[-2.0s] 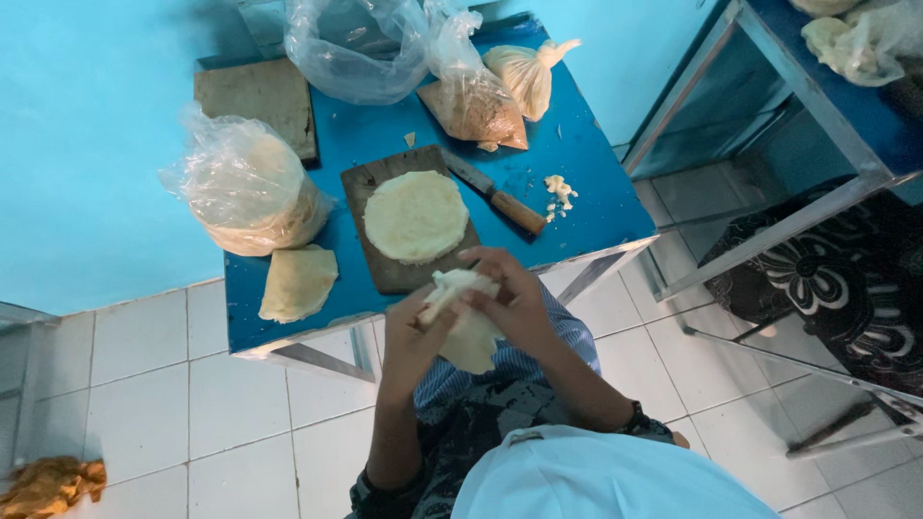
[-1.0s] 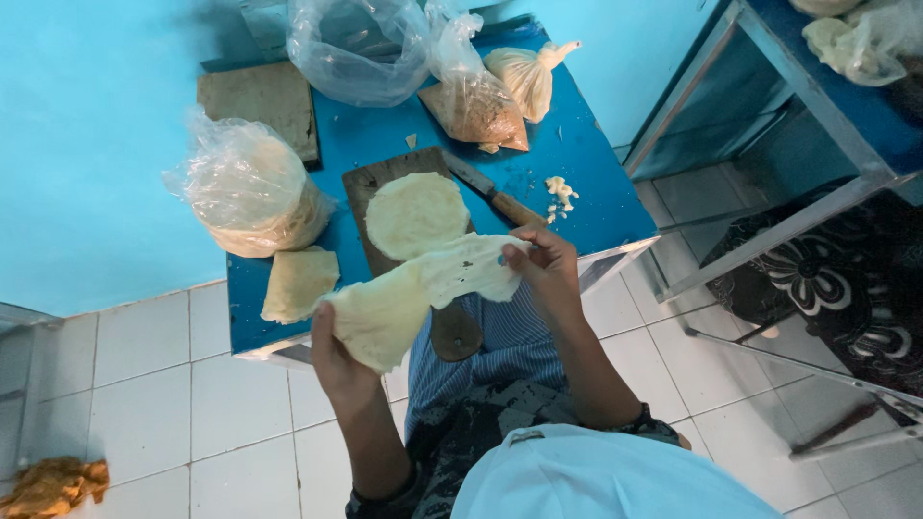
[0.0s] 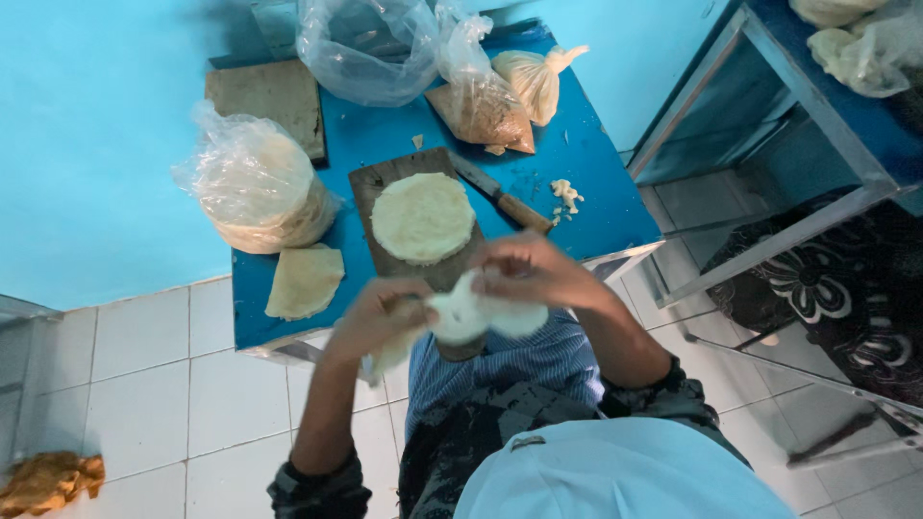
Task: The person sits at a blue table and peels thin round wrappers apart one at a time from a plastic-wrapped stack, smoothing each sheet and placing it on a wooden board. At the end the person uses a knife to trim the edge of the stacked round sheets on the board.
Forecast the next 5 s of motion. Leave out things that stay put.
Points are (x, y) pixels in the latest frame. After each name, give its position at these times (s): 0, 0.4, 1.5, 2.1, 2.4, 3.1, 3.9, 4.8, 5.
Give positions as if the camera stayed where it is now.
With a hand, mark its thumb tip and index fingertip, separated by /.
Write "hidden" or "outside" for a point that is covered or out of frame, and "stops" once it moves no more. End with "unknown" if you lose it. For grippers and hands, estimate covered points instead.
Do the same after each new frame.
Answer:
thin round wrapper: (483, 308) (423, 182) (424, 217) (424, 217) (424, 217) (424, 217) hidden hidden hidden
thin round wrapper: (389, 350) (402, 336) (440, 293) (457, 279) (449, 278) (486, 232) (433, 210) (431, 235) (433, 231)
thin round wrapper: hidden hidden hidden hidden hidden (355, 304) (368, 217) (381, 300) (408, 305)
left hand: (434, 319)/(433, 304) (390, 214)/(391, 204) (432, 263)/(422, 237) (420, 294)/(420, 278) (446, 298)/(440, 279) (305, 279)/(324, 250) (396, 204)/(388, 195) (395, 275)/(380, 250) (406, 273)/(402, 249)
right hand: (482, 284)/(473, 281) (457, 195)/(452, 191) (464, 291)/(461, 278) (496, 248)/(500, 232) (461, 300)/(473, 277) (520, 208)/(512, 208) (465, 176)/(461, 155) (452, 317)/(443, 267) (432, 320)/(429, 294)

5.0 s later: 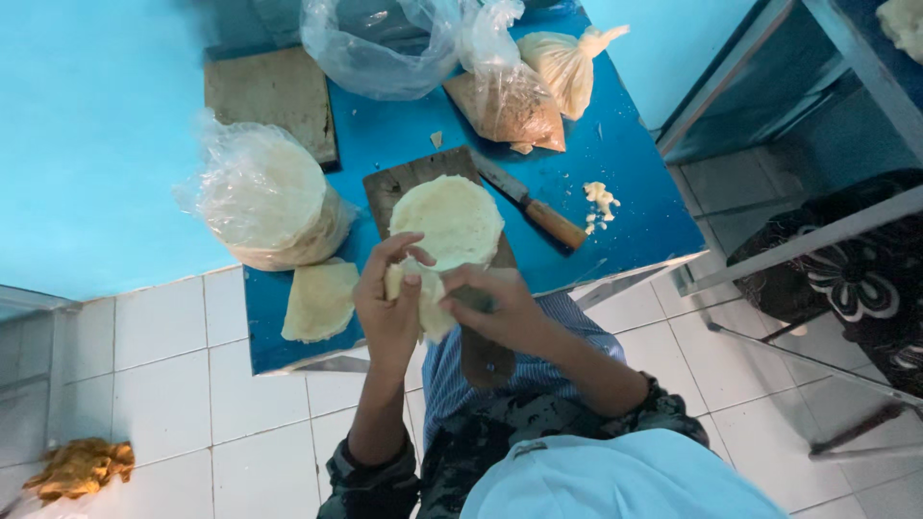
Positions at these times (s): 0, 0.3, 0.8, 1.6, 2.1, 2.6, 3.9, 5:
thin round wrapper: (423, 298) (469, 293) (444, 303) (476, 292) (454, 171) (448, 225) stops
thin round wrapper: (320, 300) (320, 300) (320, 300) (320, 300) (320, 300) (320, 300) (323, 292) (476, 331)
left hand: (420, 266)/(415, 240) (435, 288)/(427, 263) (434, 289)/(430, 277) (443, 304)/(449, 285) (404, 209)/(397, 202) (414, 251)/(413, 244) (336, 292)/(311, 285) (419, 282)/(430, 301)
right hand: (447, 311)/(443, 284) (500, 260)/(497, 257) (455, 316)/(459, 282) (518, 250)/(514, 240) (507, 182)/(510, 169) (499, 219)/(495, 213) (484, 272)/(476, 247) (498, 291)/(484, 288)

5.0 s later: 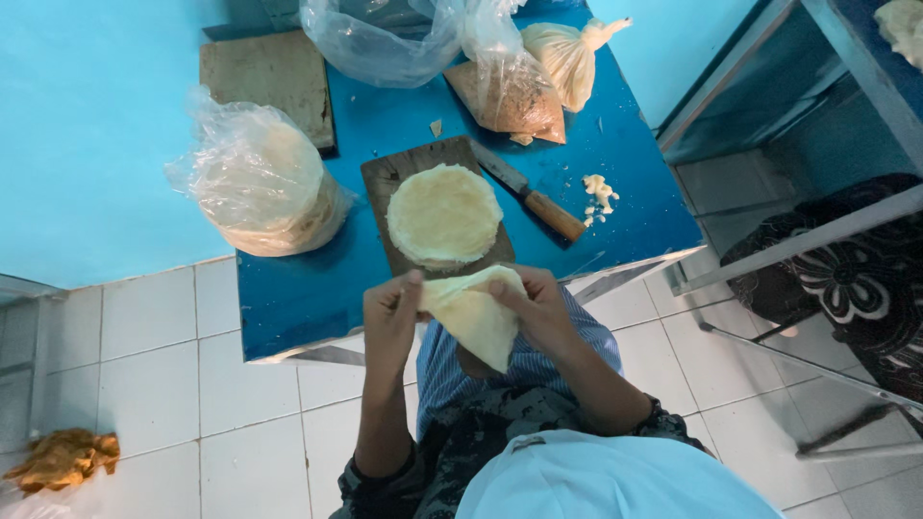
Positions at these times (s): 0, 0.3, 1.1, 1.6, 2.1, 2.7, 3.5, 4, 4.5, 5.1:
thin round wrapper: (477, 311) (477, 303) (485, 261) (439, 291) (454, 302) (445, 301) (470, 309) (469, 304) stops
left hand: (416, 272)/(427, 292) (467, 307)/(454, 286) (422, 291)/(404, 266) (407, 295)/(422, 277) (389, 280)/(411, 262) (410, 286)/(424, 271) (454, 306)/(455, 294) (454, 302)/(460, 296) (460, 305)/(458, 301) (432, 300)/(443, 287)
right hand: (495, 283)/(480, 280) (493, 298)/(481, 283) (525, 255)/(533, 248) (458, 329)/(461, 286) (494, 304)/(478, 282) (462, 332)/(461, 304) (483, 293)/(484, 259) (465, 312)/(473, 285) (478, 319)/(476, 303) (496, 284)/(493, 282)

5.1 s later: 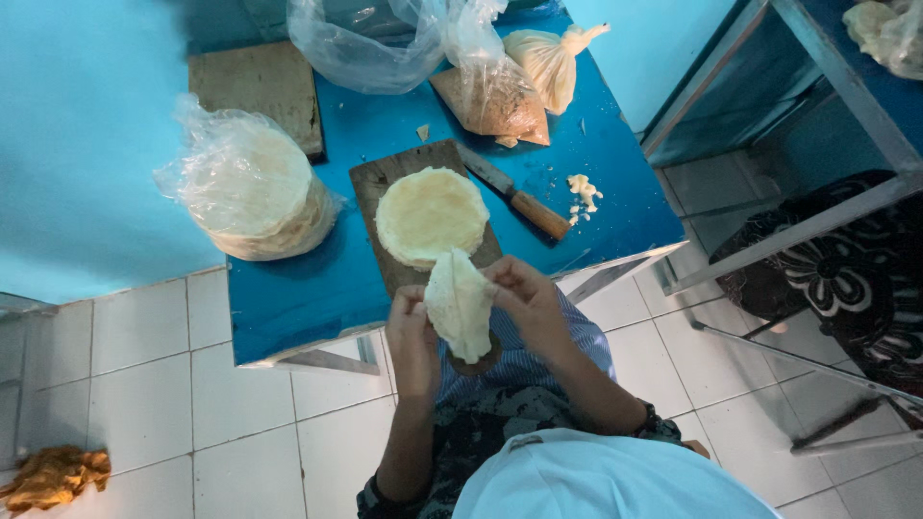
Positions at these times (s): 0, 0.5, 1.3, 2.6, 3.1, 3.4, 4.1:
thin round wrapper: (460, 303) (449, 288) (377, 301) (426, 199) (428, 209) (419, 205) hidden
thin round wrapper: hidden hidden (523, 257) (549, 215) (498, 240) (488, 266) (434, 216)
left hand: (426, 304)/(436, 291) (410, 298)/(410, 290) (334, 304)/(327, 292) (408, 240)/(406, 237) (411, 264)/(409, 247) (453, 264)/(449, 231) (405, 198)/(394, 183)
right hand: (489, 287)/(486, 285) (518, 251)/(504, 256) (580, 223)/(565, 219) (472, 227)/(451, 204) (472, 248)/(461, 217) (482, 252)/(454, 200) (426, 189)/(419, 150)

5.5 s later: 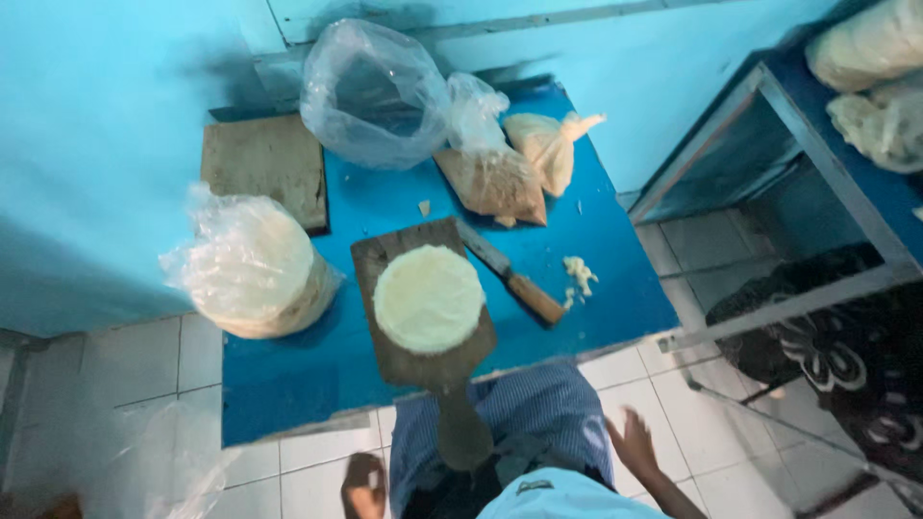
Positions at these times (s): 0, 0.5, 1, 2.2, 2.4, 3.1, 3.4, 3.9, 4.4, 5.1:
wooden-handled knife: (509, 274) (509, 274) (509, 274) (531, 266) (534, 262) (506, 271) (517, 264) (515, 303) (516, 259) (507, 237)
unwrapped stack of round wrappers: (428, 300) (428, 300) (428, 300) (428, 300) (428, 300) (462, 284) stops
left hand: (387, 466)/(384, 463) (444, 494)/(437, 488) (425, 492)/(416, 489) (500, 428)/(514, 437) (492, 434)/(490, 459) (453, 256)/(439, 230) (453, 248)/(436, 229) (483, 297)/(455, 244) (448, 265)/(425, 243) (462, 270)/(450, 242)
right hand: (587, 431)/(596, 436) (580, 448)/(587, 450) (550, 425)/(553, 425) (542, 313)/(546, 267) (548, 291)/(552, 249) (514, 286)/(517, 266) (522, 277)/(526, 253) (535, 330)/(528, 280) (511, 274)/(526, 252) (482, 268)/(495, 234)

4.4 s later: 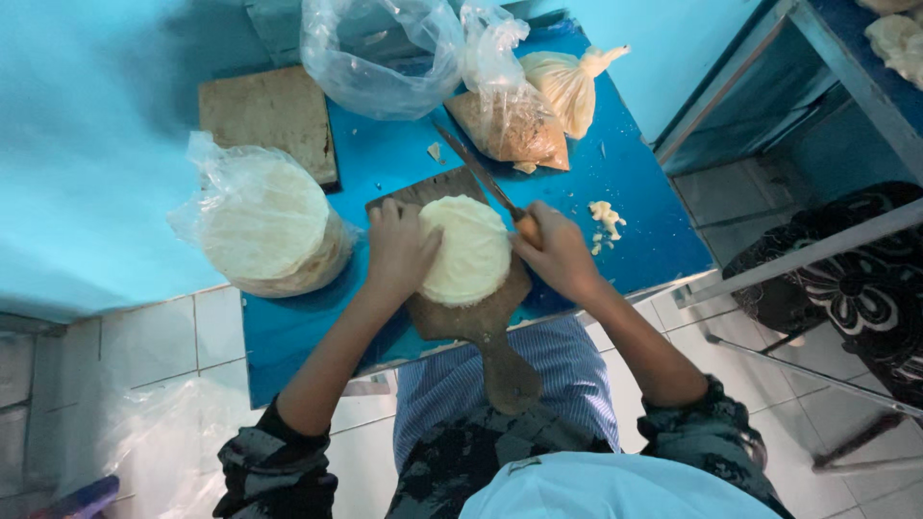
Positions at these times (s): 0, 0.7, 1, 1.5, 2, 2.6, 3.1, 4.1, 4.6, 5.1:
wooden-handled knife: (512, 209) (499, 182) (495, 177) (483, 190) (504, 277) (494, 277) (489, 269) (498, 271) (502, 277) (500, 281)
unwrapped stack of round wrappers: (457, 251) (458, 250) (468, 269) stops
left hand: (441, 232)/(416, 211) (455, 235)/(442, 207) (441, 248)/(429, 224) (448, 258)/(431, 212) (464, 297)/(434, 252) stops
right hand: (507, 239)/(522, 216) (476, 233)/(489, 197) (486, 238)/(495, 204) (472, 219)/(490, 185) (518, 302)/(499, 254) (520, 306)/(487, 257) (512, 292)/(473, 248) (513, 288)/(477, 248) (516, 297)/(481, 254) (519, 305)/(486, 260)

